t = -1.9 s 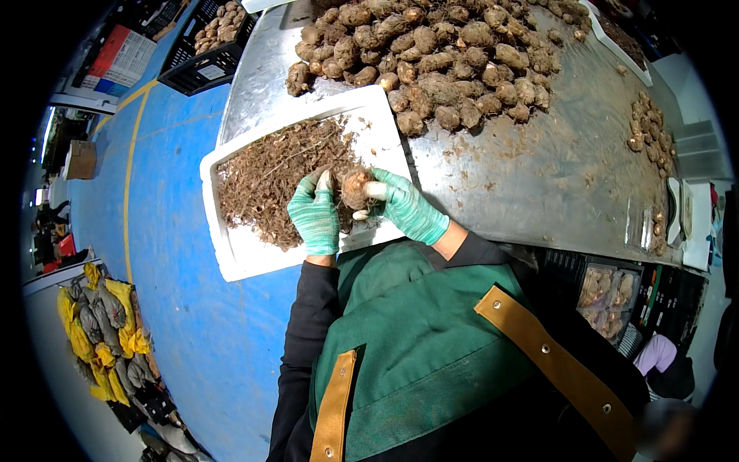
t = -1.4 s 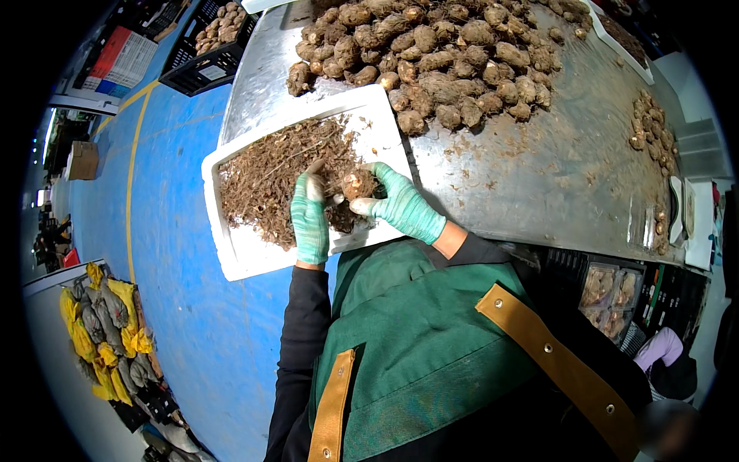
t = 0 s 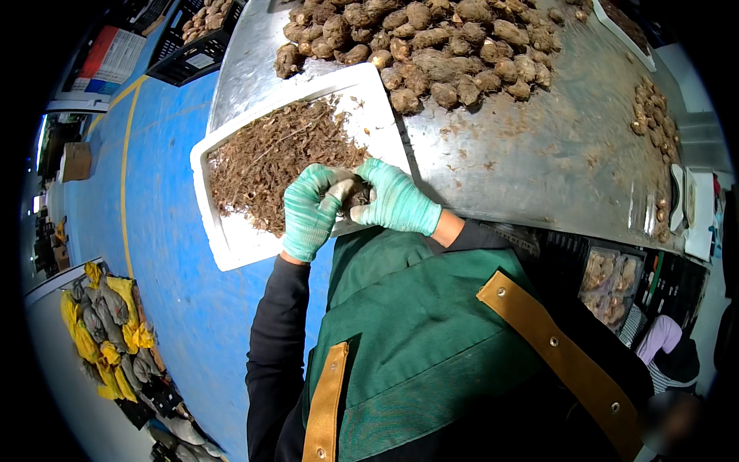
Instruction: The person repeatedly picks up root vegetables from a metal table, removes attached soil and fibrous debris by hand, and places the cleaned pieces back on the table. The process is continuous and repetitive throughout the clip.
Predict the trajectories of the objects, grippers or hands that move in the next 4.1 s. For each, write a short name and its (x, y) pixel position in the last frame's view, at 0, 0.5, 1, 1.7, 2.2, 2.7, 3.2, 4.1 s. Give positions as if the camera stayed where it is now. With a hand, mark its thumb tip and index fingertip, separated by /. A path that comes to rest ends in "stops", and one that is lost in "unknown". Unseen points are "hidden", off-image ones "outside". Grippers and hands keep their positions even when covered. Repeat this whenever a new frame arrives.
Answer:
round brown taro root: (357, 194) (352, 192) (349, 191) (346, 188) (345, 183) (346, 169) (353, 170) (337, 192)
left hand: (345, 185)/(347, 179) (331, 194)/(332, 180) (326, 183)/(322, 179) (315, 184)/(315, 173) (314, 173)/(315, 183) (329, 176)/(323, 162) (328, 177)/(325, 162) (342, 206)/(331, 175)
right hand: (350, 215)/(351, 174) (351, 212)/(356, 171) (353, 213)/(352, 174) (354, 207)/(347, 168) (349, 205)/(346, 162) (345, 194)/(350, 156) (348, 193)/(358, 156) (333, 172)/(346, 174)

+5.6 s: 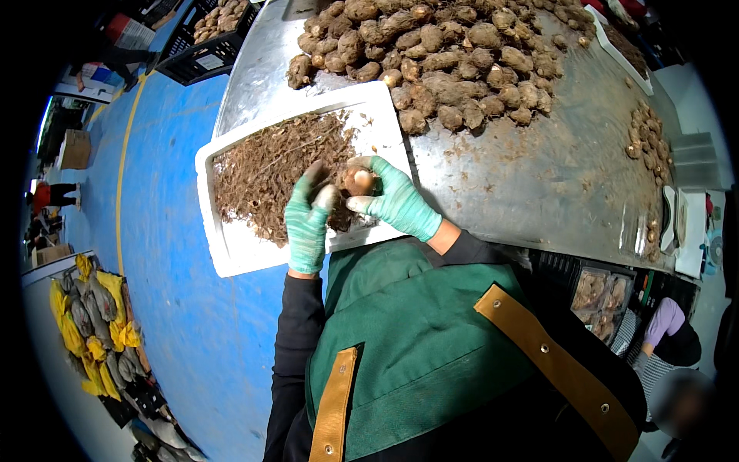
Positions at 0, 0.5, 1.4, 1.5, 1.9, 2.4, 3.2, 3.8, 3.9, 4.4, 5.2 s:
round brown taro root: (358, 180) (350, 197) (345, 183) (347, 185) (355, 197) (357, 200) (356, 196) (351, 196) (349, 197) (354, 186) (363, 181)
left hand: (331, 185)/(324, 164) (341, 185)/(346, 176) (302, 182)/(315, 179) (329, 197)/(312, 160) (337, 186)/(340, 177) (336, 194)/(333, 184) (335, 191)/(339, 184) (324, 190)/(330, 205) (304, 190)/(312, 202) (319, 182)/(324, 188) (336, 185)/(344, 194)
right hand: (350, 203)/(353, 169) (353, 213)/(342, 163) (344, 196)/(348, 172) (347, 195)/(351, 174) (348, 209)/(345, 187) (344, 219)/(355, 193) (346, 216)/(354, 182) (343, 216)/(355, 185) (342, 213)/(351, 191) (359, 194)/(349, 183) (384, 164)/(352, 180)

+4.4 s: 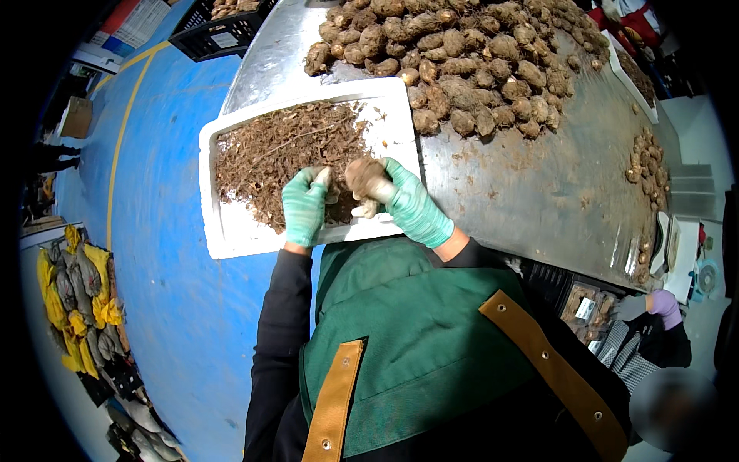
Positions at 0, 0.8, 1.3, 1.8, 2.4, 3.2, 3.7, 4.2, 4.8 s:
round brown taro root: (364, 177) (373, 173) (377, 162) (365, 167) (360, 170) (364, 186) (380, 190) (595, 188) hidden
left hand: (327, 170)/(331, 176) (345, 174)/(352, 184) (265, 174)/(279, 178) (315, 164)/(319, 174) (347, 189)/(338, 151) (342, 184)/(343, 177) (331, 169)/(323, 177) (313, 180)/(311, 187) (359, 182)/(356, 177)
right hand: (369, 185)/(359, 173) (397, 158)/(361, 171) (387, 155)/(367, 161) (376, 168)/(366, 161) (362, 187)/(361, 158) (364, 208)/(368, 172) (379, 211)/(381, 179) (602, 182)/(599, 182) (467, 120)/(490, 105)

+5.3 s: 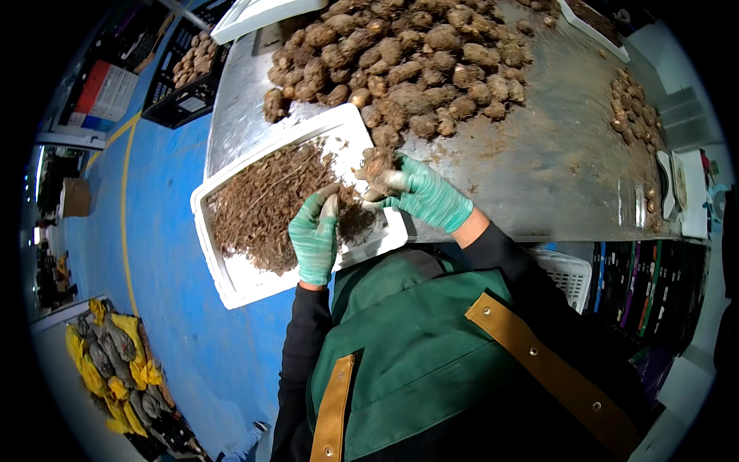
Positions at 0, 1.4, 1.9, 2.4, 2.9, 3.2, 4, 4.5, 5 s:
small hairy taro root: (378, 169) (334, 204) (347, 200) (213, 119) hidden hidden hidden hidden hidden
oblong hairy taro root: (274, 105) (274, 105) (274, 105) (274, 105) (277, 101) (274, 95) (335, 203) (326, 202) (279, 218)
left hand: (333, 199)/(335, 189) (310, 194)/(319, 199) (305, 209)/(306, 210) (199, 109)/(210, 100) (282, 93)/(263, 88) (278, 100)/(274, 94) (307, 202)/(310, 191) (318, 213)/(316, 190) (262, 230)/(267, 214)
right hand: (387, 179)/(369, 162) (351, 204)/(337, 195) (352, 205)/(344, 189) (361, 216)/(353, 210) (368, 221)/(361, 218) (372, 206)/(363, 201) (348, 200)/(344, 194) (341, 205)/(340, 192) (320, 190)/(340, 191)

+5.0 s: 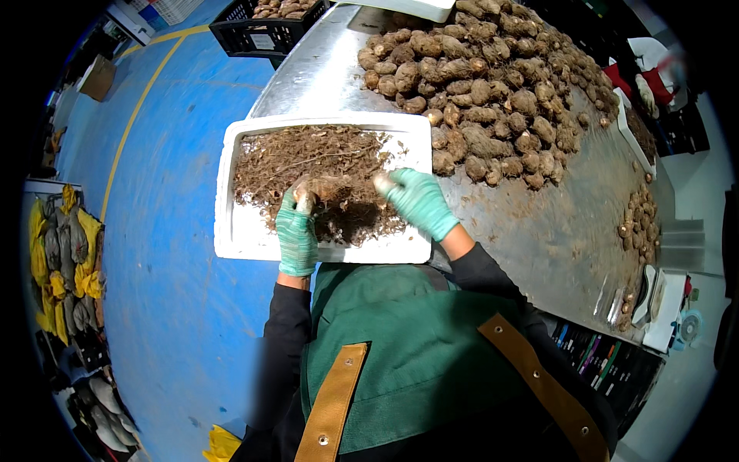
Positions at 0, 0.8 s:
oblong hairy taro root: (322, 189) (369, 195)
left hand: (302, 193)/(308, 180) (348, 183)/(350, 179)
right hand: (375, 181)/(385, 190) (375, 200)/(370, 178)

